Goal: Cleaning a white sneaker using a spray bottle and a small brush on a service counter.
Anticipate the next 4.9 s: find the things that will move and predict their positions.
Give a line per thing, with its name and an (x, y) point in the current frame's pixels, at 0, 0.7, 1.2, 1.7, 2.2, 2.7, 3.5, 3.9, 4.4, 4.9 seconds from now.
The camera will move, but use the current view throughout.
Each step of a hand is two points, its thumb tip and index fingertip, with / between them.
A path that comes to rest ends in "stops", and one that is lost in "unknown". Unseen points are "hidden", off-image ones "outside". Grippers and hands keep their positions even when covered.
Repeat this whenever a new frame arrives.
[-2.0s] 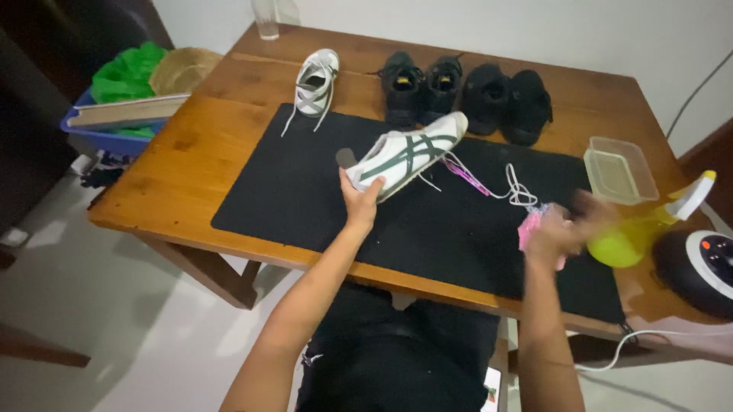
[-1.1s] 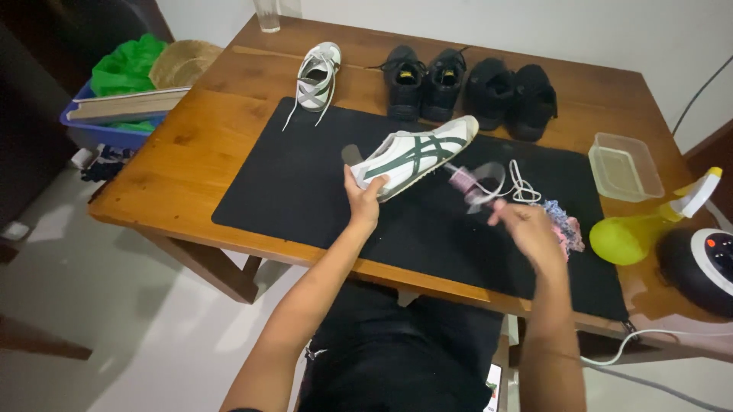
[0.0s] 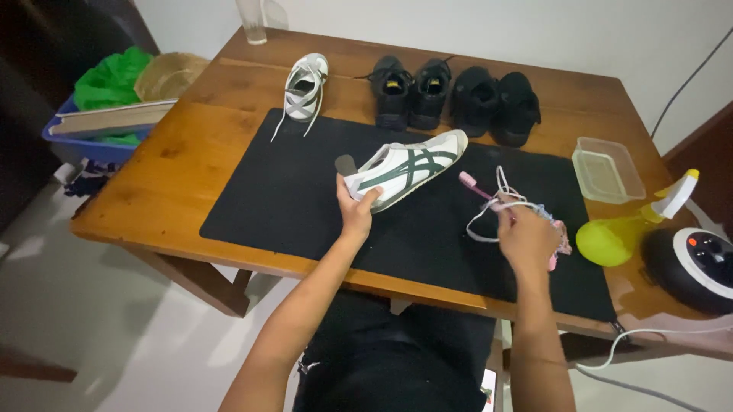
white sneaker with green stripes: (404, 168) (405, 167) (411, 172) (419, 183) (414, 176) (414, 175) (414, 181) (422, 188) (430, 194) (434, 193)
pink toothbrush: (482, 192) (525, 180) (475, 181) (458, 188) (398, 208) (443, 193) (439, 189) (452, 191) (441, 210) (470, 204)
loose white shoelace: (498, 204) (509, 194) stops
left hand: (384, 188)/(354, 163) (381, 189)/(355, 166) (383, 194)/(356, 169) (394, 200)/(369, 166) (378, 183)/(362, 164) (376, 182)/(363, 165) (391, 197)/(369, 172) (400, 206)/(379, 181) (405, 207)/(384, 179) (403, 199)/(387, 175)
right hand: (504, 208)/(510, 214) (535, 201)/(526, 202) (486, 194)/(482, 214) (465, 202)/(469, 216) (418, 219)/(422, 230) (447, 209)/(451, 223) (462, 202)/(457, 214) (477, 198)/(476, 211) (473, 198)/(478, 216) (499, 198)/(496, 216)

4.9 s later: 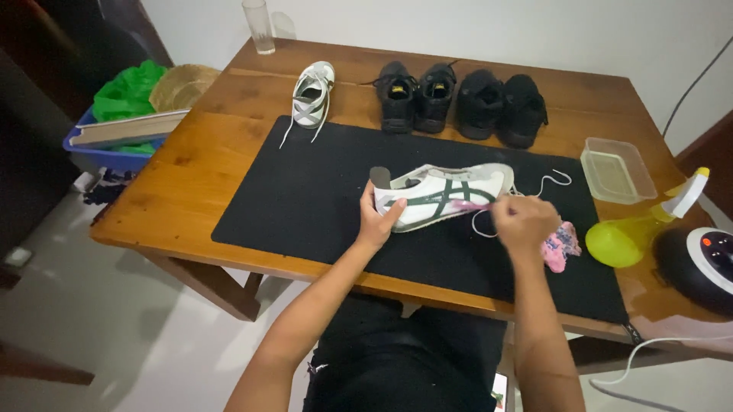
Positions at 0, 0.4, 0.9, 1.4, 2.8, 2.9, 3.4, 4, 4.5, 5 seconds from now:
white sneaker with green stripes: (441, 195) (438, 185) (434, 184) (434, 190) (431, 196) (430, 195) (433, 206) (438, 197) (430, 194) (419, 188)
pink toothbrush: (478, 206) (485, 205) (491, 192) (461, 201) (418, 206) (441, 198) (458, 196) (429, 205) (438, 216) (415, 204)
left hand: (410, 202)/(394, 178) (398, 196)/(381, 177) (392, 196)/(374, 179) (401, 196)/(385, 175) (379, 178)/(380, 170) (378, 178)/(377, 171) (388, 186)/(396, 175) (376, 193)/(394, 190) (385, 191)/(392, 201) (357, 199)/(387, 188)
right hand: (507, 199)/(504, 217) (516, 198)/(512, 218) (520, 189)/(515, 207) (494, 196)/(490, 213) (460, 193)/(458, 212) (473, 190)/(470, 208) (486, 192)/(483, 208) (463, 202)/(456, 226) (467, 211)/(464, 233) (454, 193)/(452, 211)

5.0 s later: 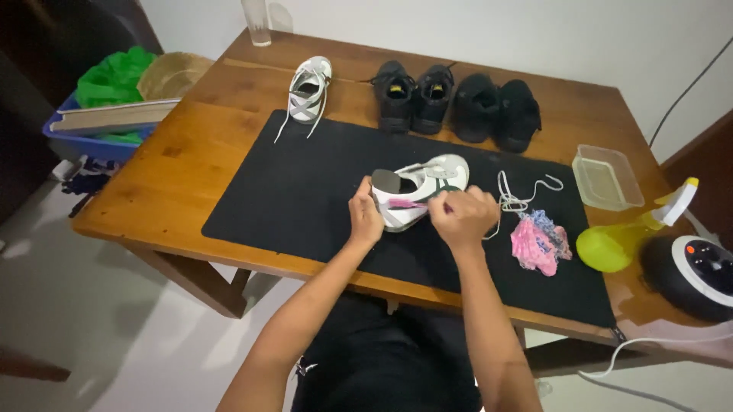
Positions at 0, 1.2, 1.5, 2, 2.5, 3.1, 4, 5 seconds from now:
white sneaker with green stripes: (419, 189) (435, 212) (436, 214) (405, 221) (407, 227) stops
pink toothbrush: (415, 205) (439, 216) (468, 230) (474, 249) (443, 258) (474, 246) (444, 246) (470, 242)
left hand: (357, 198)/(386, 188) (377, 196)/(395, 182) (381, 197)/(394, 182) (352, 197)/(357, 177) (364, 198)/(350, 188) (422, 242)/(426, 230) (421, 235)/(418, 234) (423, 237)/(420, 233)
right hand: (453, 195)/(450, 213) (474, 205)/(472, 220) (504, 219)/(500, 235) (509, 241)/(506, 259) (473, 245)/(472, 263) (494, 237)/(495, 252) (473, 235)/(475, 252) (487, 230)/(492, 244)

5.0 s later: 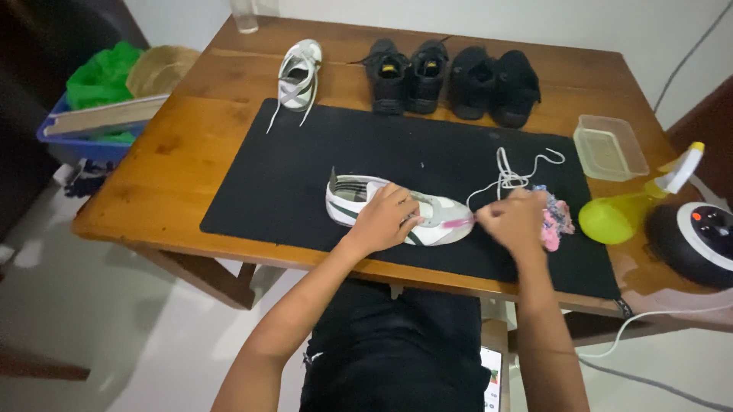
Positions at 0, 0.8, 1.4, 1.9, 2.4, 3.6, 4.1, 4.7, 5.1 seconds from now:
pink toothbrush: (467, 221) (453, 230) (452, 229) (459, 218) (454, 224) (459, 220) (450, 229) (450, 226) (463, 214)
right hand: (484, 208)/(489, 222) (472, 208)/(477, 219) (474, 207)/(478, 217) (477, 201)/(483, 212) (472, 205)/(476, 213) (476, 202)/(481, 212) (469, 206)/(475, 216) (464, 206)/(470, 215) (477, 198)/(484, 208)

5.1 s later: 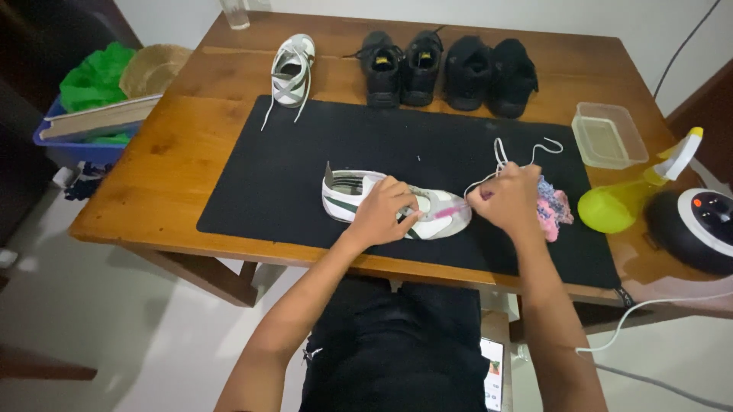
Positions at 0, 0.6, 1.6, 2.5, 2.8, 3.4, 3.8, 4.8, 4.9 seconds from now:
white sneaker with green stripes: (395, 205) (395, 205) (394, 203) (393, 204) (394, 204) (412, 207) stops
pink toothbrush: (460, 207) (462, 208) (449, 220) (451, 217) (455, 214) (450, 223) (456, 222) (441, 232) (447, 225)
left hand: (419, 213)/(412, 212) (419, 214)/(412, 214) (421, 210)/(414, 213) (421, 203)/(411, 168) (420, 205)/(407, 180) (420, 218)/(429, 194) (415, 219)/(433, 198) (429, 200)/(436, 190) (438, 195)/(439, 183)
right hand: (473, 191)/(481, 200) (479, 191)/(484, 203) (469, 198)/(473, 207) (472, 194)/(478, 206) (471, 194)/(478, 204) (468, 202)/(476, 213) (471, 205)/(475, 216) (462, 207)/(467, 218) (465, 204)/(468, 214)

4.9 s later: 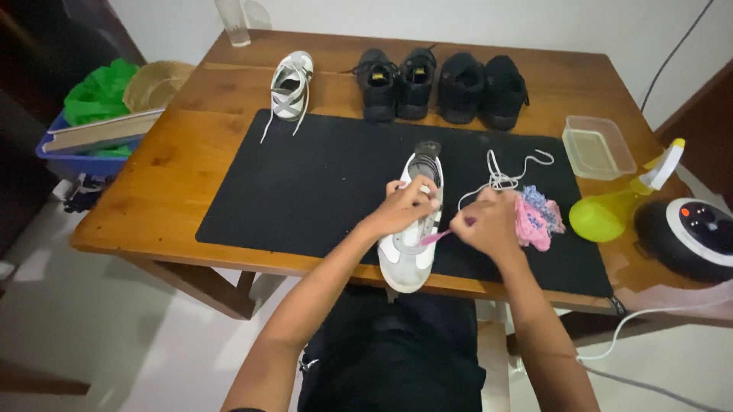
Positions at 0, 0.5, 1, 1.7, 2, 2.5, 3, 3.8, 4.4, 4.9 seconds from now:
pink toothbrush: (444, 233) (443, 227) (455, 209) (442, 216) (448, 206) (443, 221) (446, 209) (443, 222) (444, 213) (455, 193)
left hand: (435, 204)/(436, 192) (435, 203)/(439, 201) (435, 204)/(437, 204) stops
right hand: (462, 212)/(465, 223) (466, 202)/(470, 213) (472, 189)/(476, 200) (462, 190)/(468, 198) (465, 183)/(472, 193) (459, 195)/(465, 203) (463, 187)/(469, 196) (460, 195)/(466, 205) (467, 184)/(472, 195) (479, 173)/(482, 183)

